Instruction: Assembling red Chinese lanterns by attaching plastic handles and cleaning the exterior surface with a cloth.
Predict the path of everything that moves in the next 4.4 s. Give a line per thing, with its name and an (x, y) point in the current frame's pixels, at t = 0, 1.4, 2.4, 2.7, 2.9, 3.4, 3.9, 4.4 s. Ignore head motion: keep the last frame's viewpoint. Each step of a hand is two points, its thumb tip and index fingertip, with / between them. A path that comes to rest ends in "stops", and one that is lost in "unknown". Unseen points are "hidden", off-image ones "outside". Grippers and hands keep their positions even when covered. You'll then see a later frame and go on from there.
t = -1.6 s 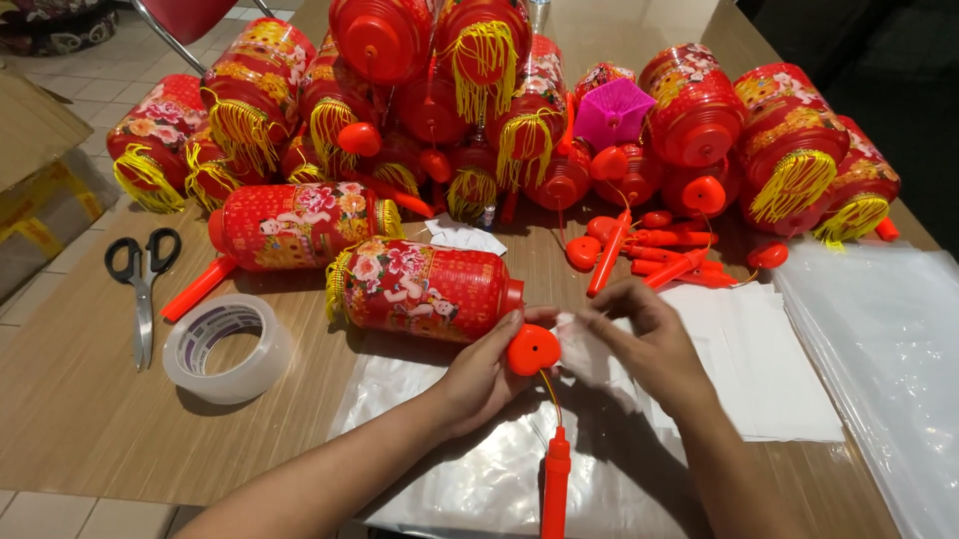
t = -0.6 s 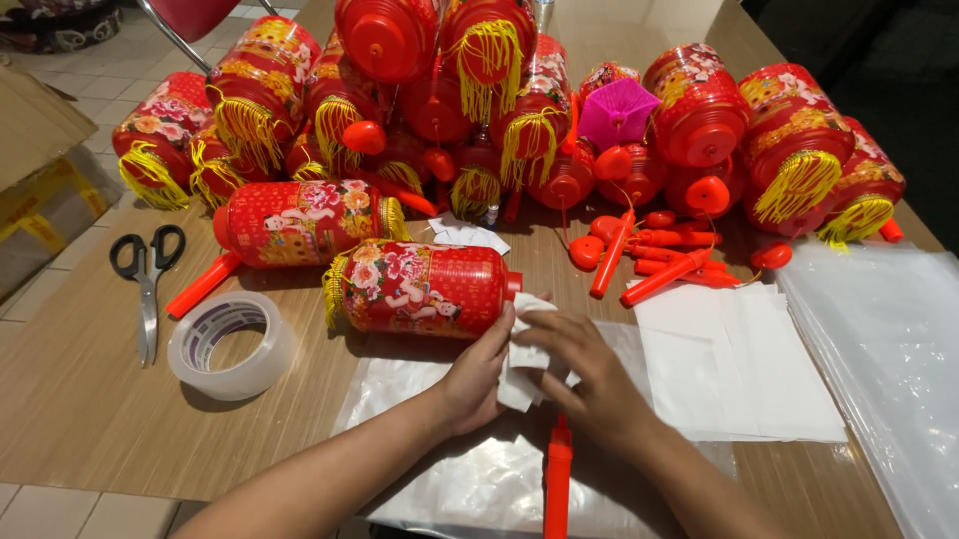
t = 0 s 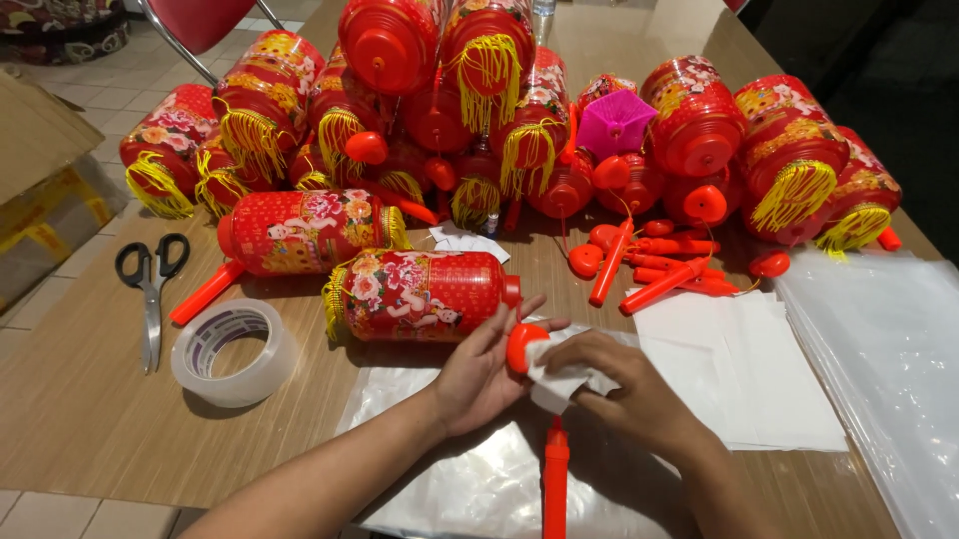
red plastic lantern handle with heart charm: (556, 479) (552, 485) (564, 461) (557, 470) (562, 469) (564, 468) (563, 459) (566, 468)
crumpled white wiping cloth: (554, 374) (539, 378) (551, 313) (559, 340) (563, 324) (543, 331) (589, 324) (580, 313)
left hand: (504, 305)/(548, 297) (482, 295)/(551, 297) (525, 275)/(573, 286) (512, 273)/(571, 283) (516, 271)/(571, 282) (515, 273)/(573, 287) (526, 285)/(557, 288) (537, 291)/(564, 295)
right hand: (578, 394)/(546, 371) (550, 396)/(535, 372) (565, 330)/(542, 320) (563, 352)/(551, 333) (575, 334)/(550, 318) (558, 347)/(530, 335) (603, 348)/(570, 323) (586, 333)/(566, 308)

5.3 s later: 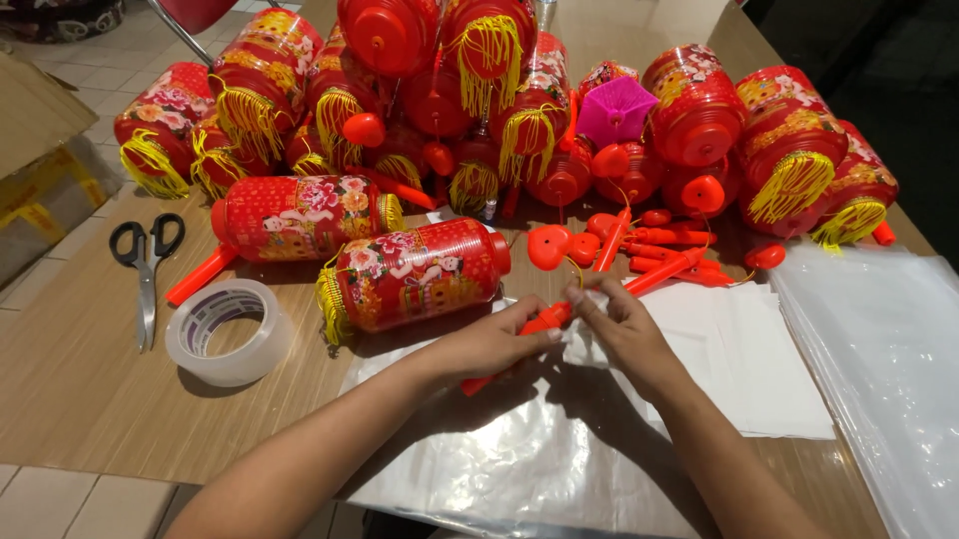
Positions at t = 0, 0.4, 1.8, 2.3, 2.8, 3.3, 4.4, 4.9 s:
red plastic lantern handle with heart charm: (521, 338) (523, 333) (515, 319) (511, 318) (515, 313) (526, 319) (552, 287) (529, 292)
crumpled white wiping cloth: (586, 332) (587, 285) (579, 296) (562, 323) (574, 307) (564, 326) (567, 285) (612, 293)
left hand: (564, 342)/(558, 336) (545, 320)/(550, 317) (531, 331)/(529, 303) (525, 320)/(536, 314) (520, 330)/(527, 297) (526, 320)/(529, 333) (534, 295)/(543, 311) (527, 312)/(520, 289)
right hand: (580, 290)/(573, 286) (608, 298)/(601, 262) (580, 307)/(584, 280) (563, 331)/(549, 308) (583, 321)/(575, 296) (572, 329)/(553, 310) (583, 287)/(588, 265) (638, 289)/(627, 265)

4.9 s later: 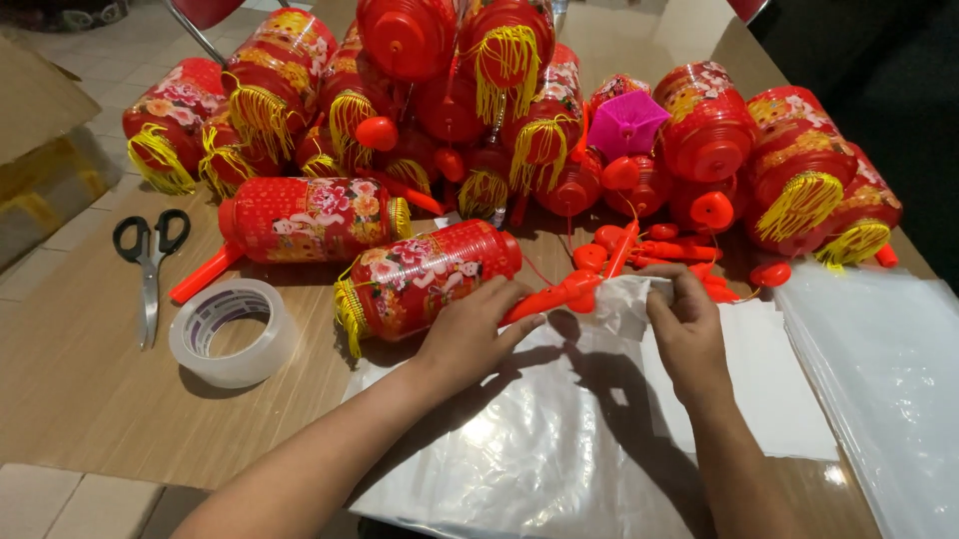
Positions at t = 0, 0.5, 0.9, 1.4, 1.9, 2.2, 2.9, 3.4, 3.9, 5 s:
red plastic lantern handle with heart charm: (542, 301) (533, 306) (536, 305) (553, 286) (560, 309) (548, 317) (554, 311) (558, 319) (571, 308) (580, 297)
crumpled white wiping cloth: (625, 304) (614, 320) (539, 372) (593, 298) (598, 283) (572, 300) (576, 298) (582, 311) (613, 297) (626, 286)
left hand: (540, 322)/(532, 298) (534, 322)/(529, 269) (544, 290)/(545, 269) (541, 299)/(553, 289) (561, 331)/(567, 313) (556, 340)/(550, 303) (551, 331)/(557, 301) (552, 332)/(567, 328) (554, 329)/(557, 299) (563, 332)/(556, 333)
right hand: (651, 301)/(641, 277) (620, 309)/(609, 293) (562, 354)/(547, 345) (623, 296)/(622, 270) (598, 308)/(586, 282) (581, 322)/(567, 296) (572, 331)/(555, 299) (588, 316)/(572, 295) (622, 301)/(609, 283) (657, 289)/(653, 262)

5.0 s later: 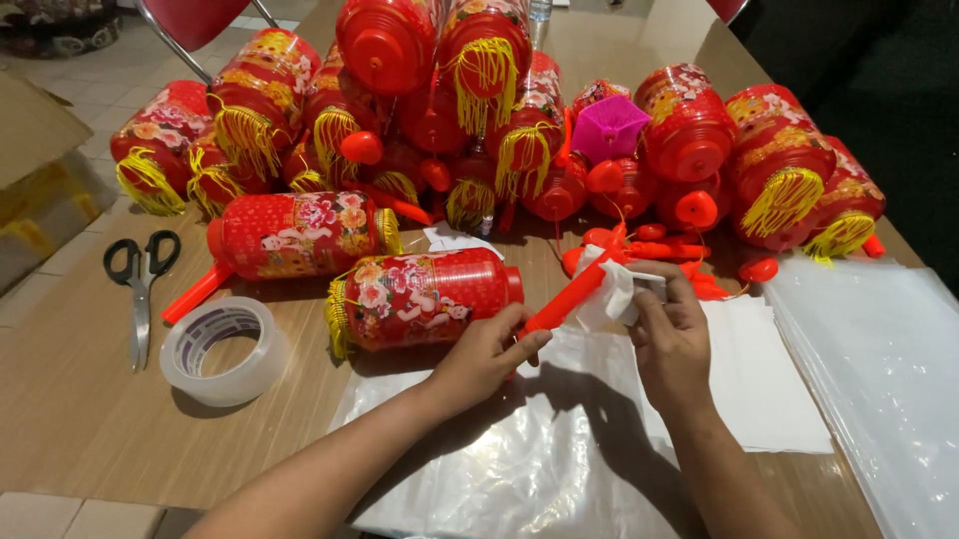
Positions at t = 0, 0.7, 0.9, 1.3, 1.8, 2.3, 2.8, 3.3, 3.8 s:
red floral lantern with yellow tassel: (427, 298) (427, 298) (427, 298) (427, 298) (427, 298) (427, 298) (427, 298) (430, 290) (528, 288)
red plastic lantern handle with heart charm: (565, 301) (551, 295) (560, 307) (559, 303) (544, 280) (571, 403) (565, 409) (540, 409) (602, 342)
crumpled white wiping cloth: (608, 289) (610, 286) (626, 290) (622, 292) (664, 274) (550, 324) (526, 249) (533, 258) hidden
left hand: (548, 336)/(542, 337) (529, 326)/(531, 293) (536, 333)/(541, 303) (523, 332)/(541, 291) (525, 313)/(534, 285) (539, 415)/(543, 392) (544, 429)/(554, 390) (453, 340)/(439, 241) (540, 316)/(479, 220)
right hand: (640, 291)/(635, 263) (610, 303)/(615, 281) (622, 302)/(626, 281) (615, 301)/(621, 285) (659, 276)/(673, 262) (571, 333)/(542, 314) (522, 274)/(518, 245) (520, 419)/(521, 386) (596, 290)/(590, 271)

